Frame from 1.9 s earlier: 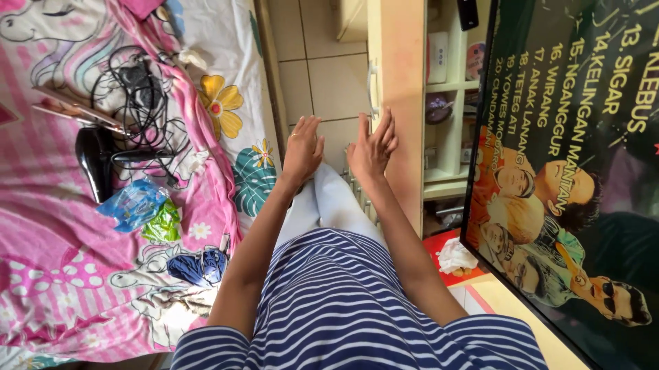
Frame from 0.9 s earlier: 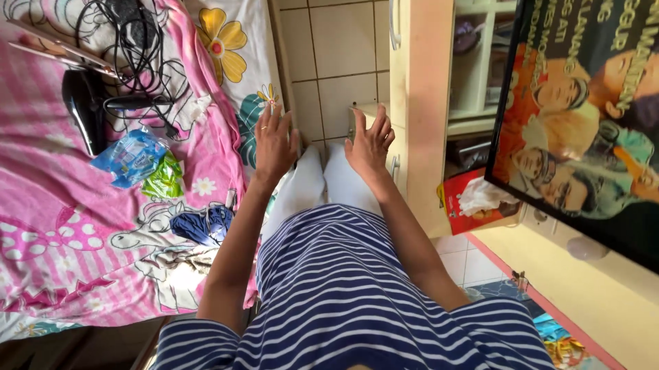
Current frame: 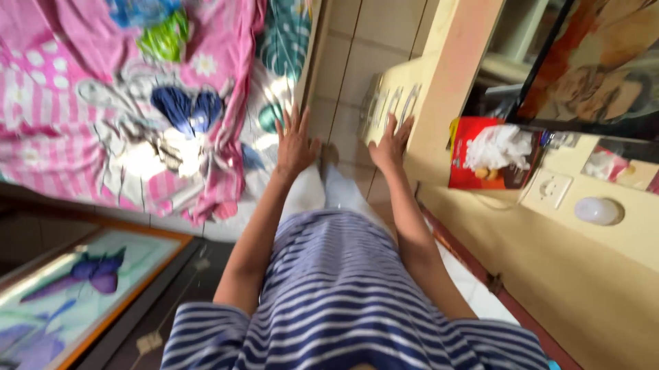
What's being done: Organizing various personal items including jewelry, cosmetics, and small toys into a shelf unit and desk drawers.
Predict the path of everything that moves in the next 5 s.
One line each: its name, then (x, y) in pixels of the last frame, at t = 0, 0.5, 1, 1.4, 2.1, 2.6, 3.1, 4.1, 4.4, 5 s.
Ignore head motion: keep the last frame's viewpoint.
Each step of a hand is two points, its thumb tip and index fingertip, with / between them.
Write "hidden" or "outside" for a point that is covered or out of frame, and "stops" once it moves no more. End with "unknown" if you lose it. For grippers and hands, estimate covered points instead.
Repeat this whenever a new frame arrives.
cream drawer with metal handle: (410, 107) (418, 126) (434, 135) (436, 150) stops
tan capybara plush toy: hidden hidden (443, 164) (443, 164) (416, 183) (417, 199) (375, 187) (410, 124) (415, 115) (415, 122)
left hand: (321, 142)/(307, 110) (321, 164)/(309, 134) (319, 166)/(303, 138) (328, 179)/(320, 158) (365, 198)/(358, 174) (363, 182)/(356, 161) (362, 179)/(333, 136) (381, 137)/(364, 127) (388, 131)/(369, 123) (381, 142)/(370, 111)
right hand: (371, 142)/(393, 111) (377, 150)/(392, 135) (340, 135)/(348, 128) (337, 162)/(339, 150) (373, 186)/(387, 164) (420, 204)/(413, 178) (385, 191)/(383, 180) (394, 152)/(407, 129) (405, 149)/(407, 134) (407, 150)/(423, 120)

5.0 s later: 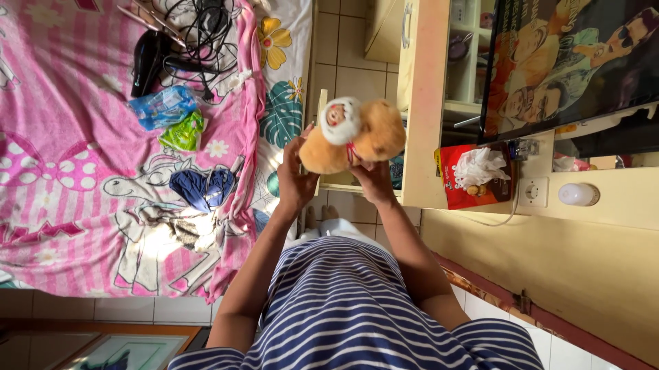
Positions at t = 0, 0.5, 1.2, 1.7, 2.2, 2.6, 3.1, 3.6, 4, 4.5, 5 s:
tan capybara plush toy: (352, 137) (367, 154) (367, 138) (358, 149) (250, 158) (219, 156) stops
bunch of colorful trinkets: (350, 156) (350, 156) (350, 156) (350, 156) (350, 156) (350, 156) (323, 120) (310, 102) (321, 116) (326, 124) (316, 148)
plaid pouch with pink zipper: hidden hidden hidden hidden hidden hidden hidden hidden hidden (349, 171) (346, 186)
left hand: (324, 162)/(305, 137) (343, 182)/(329, 130) (365, 169)/(346, 137) (352, 183)/(329, 140) (264, 165)/(237, 174) (295, 170)/(261, 162) (311, 169)/(296, 142) (305, 172)/(293, 145) (303, 170)/(291, 145) (280, 156)/(271, 151) (267, 166)/(278, 161)
right hand: (349, 164)/(358, 133) (367, 163)/(370, 123) (369, 150)/(370, 132) (368, 159)/(359, 138) (344, 173)/(347, 158) (351, 165)/(350, 158) (332, 140)/(327, 105) (334, 164)/(315, 132) (331, 150)/(317, 138) (330, 145)/(334, 128) (316, 161)/(314, 139)

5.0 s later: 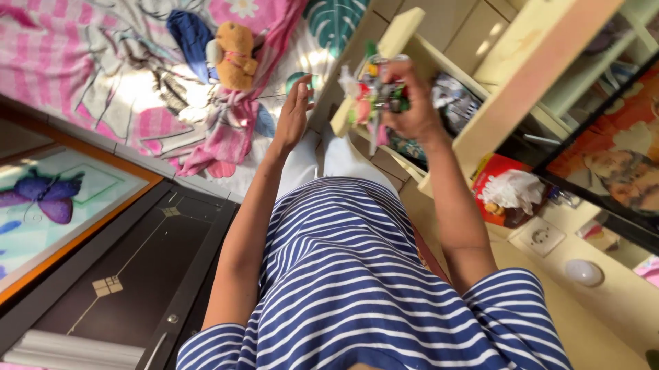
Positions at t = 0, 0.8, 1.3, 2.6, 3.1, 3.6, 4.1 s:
bunch of colorful trinkets: (379, 87) (253, 102) (239, 112) stops
plaid pouch with pink zipper: (376, 123) (248, 109) (233, 115) (233, 115) (233, 115) (233, 115) (248, 134)
small beige cloth piece: hidden (413, 144) (413, 144) (402, 117) (356, 133) hidden hidden
left hand: (301, 86)/(310, 77) (242, 113)/(244, 104) (366, 136)/(369, 118) (396, 132)/(391, 109) (351, 139)/(352, 128) (266, 177)/(253, 172) (241, 152)/(230, 147)
right hand: (376, 107)/(385, 78) (270, 115)/(271, 86) (427, 125)/(426, 114) (406, 115)/(418, 121) (358, 141)/(358, 123) (289, 108)/(292, 90) (286, 177)/(286, 168)

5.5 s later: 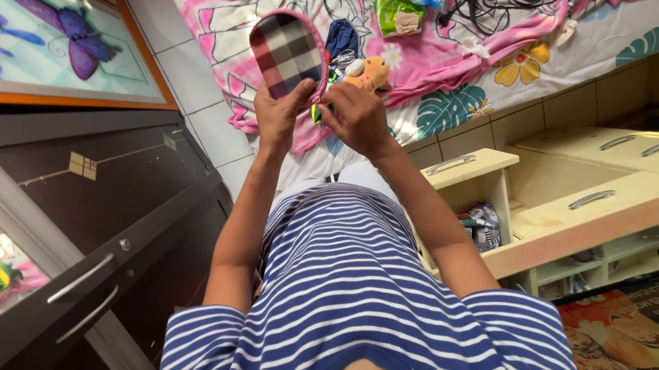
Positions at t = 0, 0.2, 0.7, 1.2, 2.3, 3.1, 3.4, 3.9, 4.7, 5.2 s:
plaid pouch with pink zipper: (288, 59) (288, 56) (317, 87) (321, 90) (346, 84) (334, 92) (333, 94) (331, 87) (331, 88) (328, 82)
clear zip bag with yellow cloth: hidden hidden hidden hidden (344, 93) (382, 105) (391, 97) (387, 77) (414, 61) (365, 81)
left hand: (308, 82)/(296, 70) (306, 84)/(294, 68) (322, 121)/(327, 104) (333, 106)/(313, 64) (322, 114)/(293, 54) (328, 111)/(305, 59) (329, 110)/(314, 62) (326, 109)/(296, 57) (327, 109)/(297, 58) (329, 102)/(294, 55)
right hand: (322, 105)/(327, 98) (332, 96)/(343, 107) (343, 46)/(346, 65) (333, 113)/(329, 97) (364, 85)/(369, 80) (391, 86)/(401, 87) (422, 90)/(412, 89) (379, 93)/(415, 49) (392, 87)/(393, 78) (366, 101)/(349, 100)

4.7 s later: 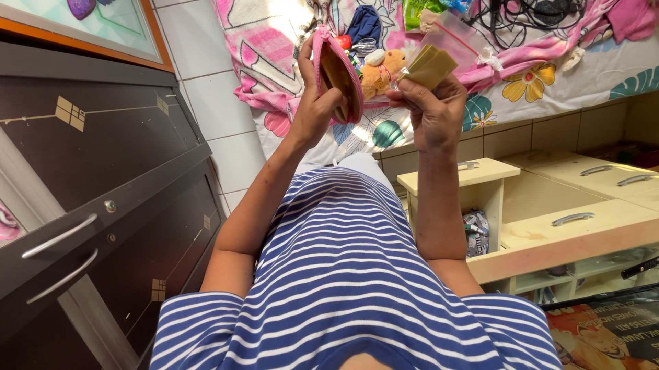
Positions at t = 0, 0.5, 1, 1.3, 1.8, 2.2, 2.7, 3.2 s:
plaid pouch with pink zipper: (337, 76) (337, 69) (343, 65) (354, 58) (357, 57) (363, 59) (323, 79) (335, 78)
clear zip bag with yellow cloth: (435, 60) (388, 71) (377, 102) (381, 76) (381, 74) (391, 67) (330, 92) (353, 94)
left hand: (337, 96)/(311, 38) (338, 89)/(310, 33) (351, 94)/(311, 23) (351, 77)/(331, 52) (341, 77)/(338, 56) (330, 82)/(350, 63) (312, 93)/(326, 88) (305, 103)/(306, 51)
right hand: (409, 82)/(411, 74) (387, 92)/(368, 88) (378, 99)/(381, 82) (380, 91)/(380, 77) (386, 85)/(393, 76) (392, 80)/(397, 64) (335, 111)/(344, 98) (345, 102)/(361, 77)

